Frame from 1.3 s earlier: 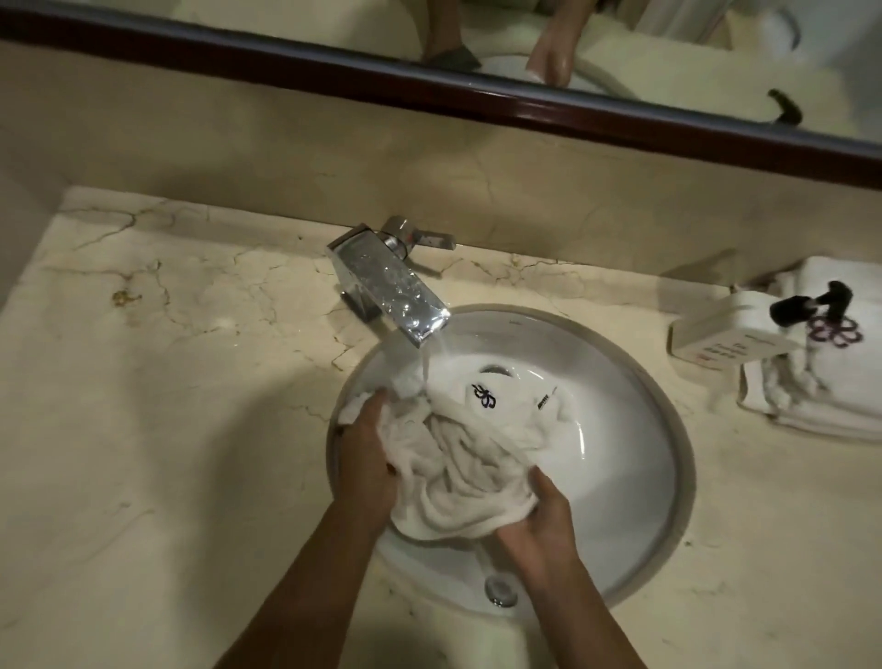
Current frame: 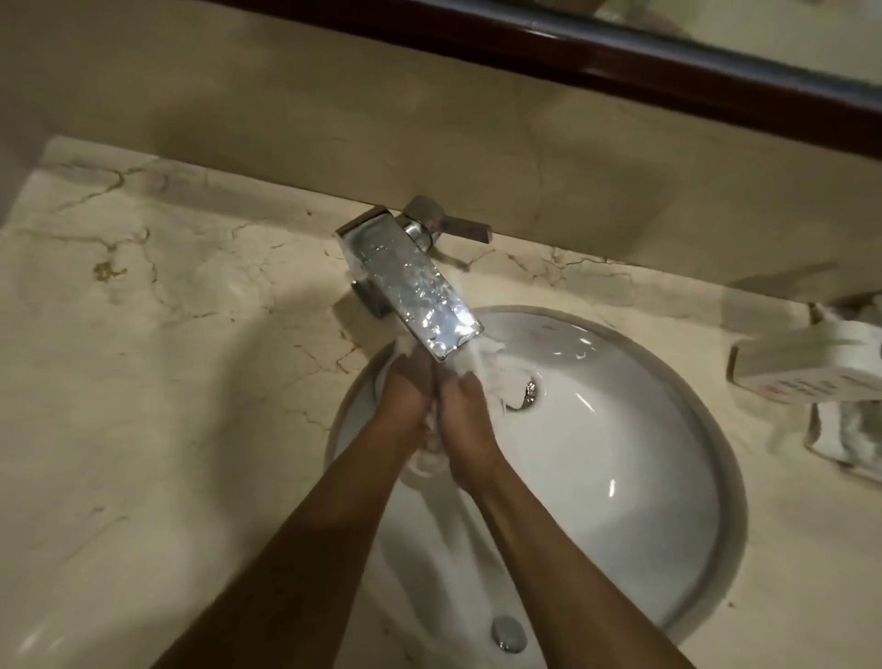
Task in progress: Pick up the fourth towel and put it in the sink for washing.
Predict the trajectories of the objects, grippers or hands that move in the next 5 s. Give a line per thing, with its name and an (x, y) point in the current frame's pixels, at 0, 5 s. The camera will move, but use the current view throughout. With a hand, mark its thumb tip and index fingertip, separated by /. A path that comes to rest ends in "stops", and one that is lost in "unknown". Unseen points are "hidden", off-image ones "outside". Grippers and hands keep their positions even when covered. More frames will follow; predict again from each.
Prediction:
white towel with flower logo: (438, 407) (471, 460)
right hand: (443, 351)/(429, 376) (507, 464)/(483, 453)

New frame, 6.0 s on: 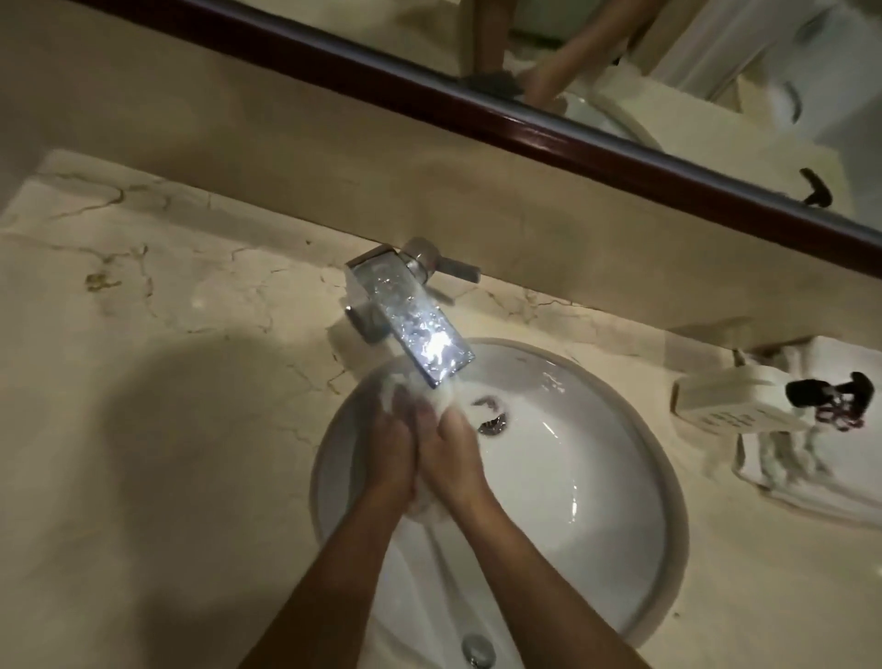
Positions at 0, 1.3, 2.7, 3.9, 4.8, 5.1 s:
white towel with flower logo: (420, 435) (451, 535) (435, 419) (473, 535) (409, 549) (401, 529)
left hand: (405, 383)/(408, 395) (391, 452)/(422, 455) (423, 432)/(412, 424) (390, 501)/(343, 464) (465, 566)/(497, 530) (451, 503)/(455, 450)
right hand: (420, 391)/(408, 414) (498, 512)/(467, 507) (443, 428)/(446, 420) (561, 519)/(549, 512) (437, 495)/(435, 452) (429, 552)/(433, 563)

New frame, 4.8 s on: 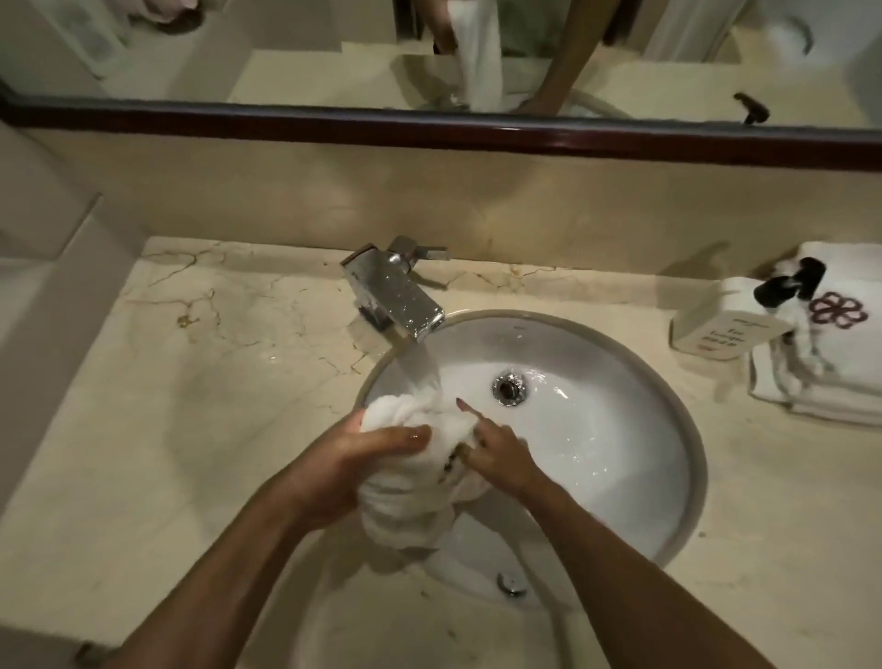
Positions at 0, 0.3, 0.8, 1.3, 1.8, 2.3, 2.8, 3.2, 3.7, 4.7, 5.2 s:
white towel with flower logo: (413, 469) (395, 443) (439, 440) (467, 420) (471, 425) (423, 397) (453, 427) (444, 406) (455, 394) (445, 432) (453, 436)
left hand: (426, 442)/(451, 418) (383, 372)/(413, 365) (375, 362)/(395, 352) (366, 344)/(372, 324) (440, 385)/(455, 388) (437, 378)/(457, 385) (443, 361)/(453, 371) (408, 337)/(422, 358) (427, 376)/(433, 384) (410, 379)/(455, 372) unknown
right hand: (443, 437)/(451, 415) (440, 481)/(448, 495) (512, 472)/(540, 467) (566, 432)/(577, 417) (500, 370)/(464, 383) (434, 352)/(437, 375) (449, 345)/(435, 364) (449, 316)/(438, 334) (485, 339)/(480, 342) (429, 353)/(422, 359) (432, 350)/(428, 366)

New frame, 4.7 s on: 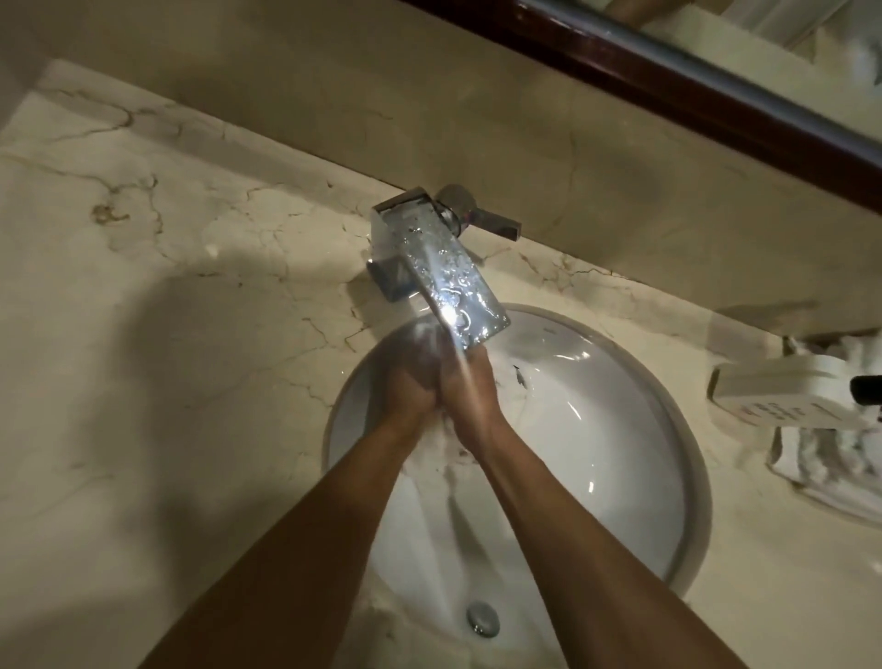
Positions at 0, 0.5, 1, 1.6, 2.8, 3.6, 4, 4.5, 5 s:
white towel with flower logo: (441, 439) (449, 445) (444, 421) (473, 409) (450, 447) (454, 411) (453, 418) (446, 401) (433, 438)
right hand: (441, 340)/(428, 341) (446, 337)/(434, 351) (449, 334)/(435, 351) (532, 350)/(505, 352) (463, 335)/(451, 345) (510, 355)/(487, 351) (483, 376)/(467, 387) (447, 382)/(431, 381) (447, 335)/(429, 348)

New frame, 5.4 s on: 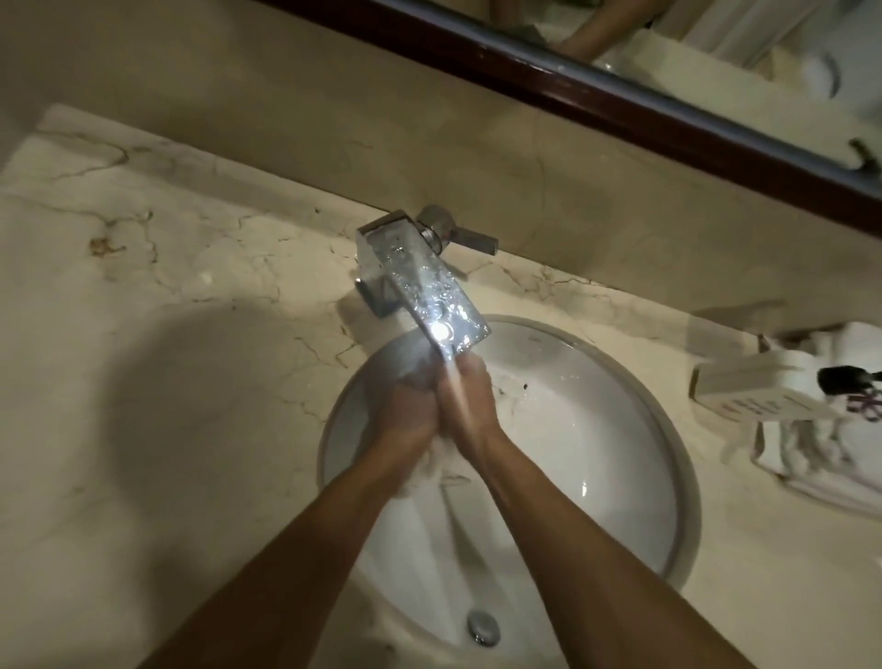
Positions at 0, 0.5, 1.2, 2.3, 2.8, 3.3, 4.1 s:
white towel with flower logo: (438, 455) (458, 425) (444, 453) (429, 418) (437, 467) (446, 468) (466, 440)
left hand: (427, 376)/(437, 384) (440, 409)/(439, 401) (420, 454)/(407, 398) (423, 368)/(426, 363) (434, 370)/(449, 382) (431, 375)/(449, 387) (435, 398)/(456, 392)
right hand: (436, 359)/(422, 369) (491, 397)/(481, 394) (464, 445)/(459, 450) (425, 365)/(428, 367) (455, 355)/(434, 370) (448, 364)/(432, 378) (530, 405)/(491, 389)

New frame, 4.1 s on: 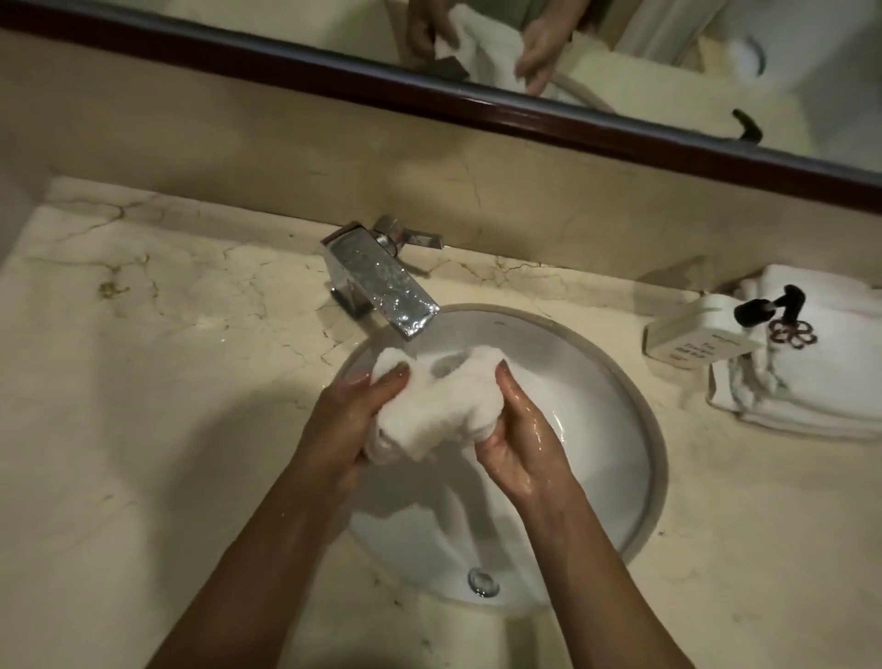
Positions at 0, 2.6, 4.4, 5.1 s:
white towel with flower logo: (436, 407) (423, 395) (413, 399) (449, 381)
left hand: (402, 372)/(419, 364) (409, 373)/(439, 364) (398, 367)/(407, 361) (386, 389)/(386, 351)
right hand: (486, 369)/(456, 364) (441, 362)/(433, 357) (421, 351)/(406, 361) (531, 332)/(508, 335)

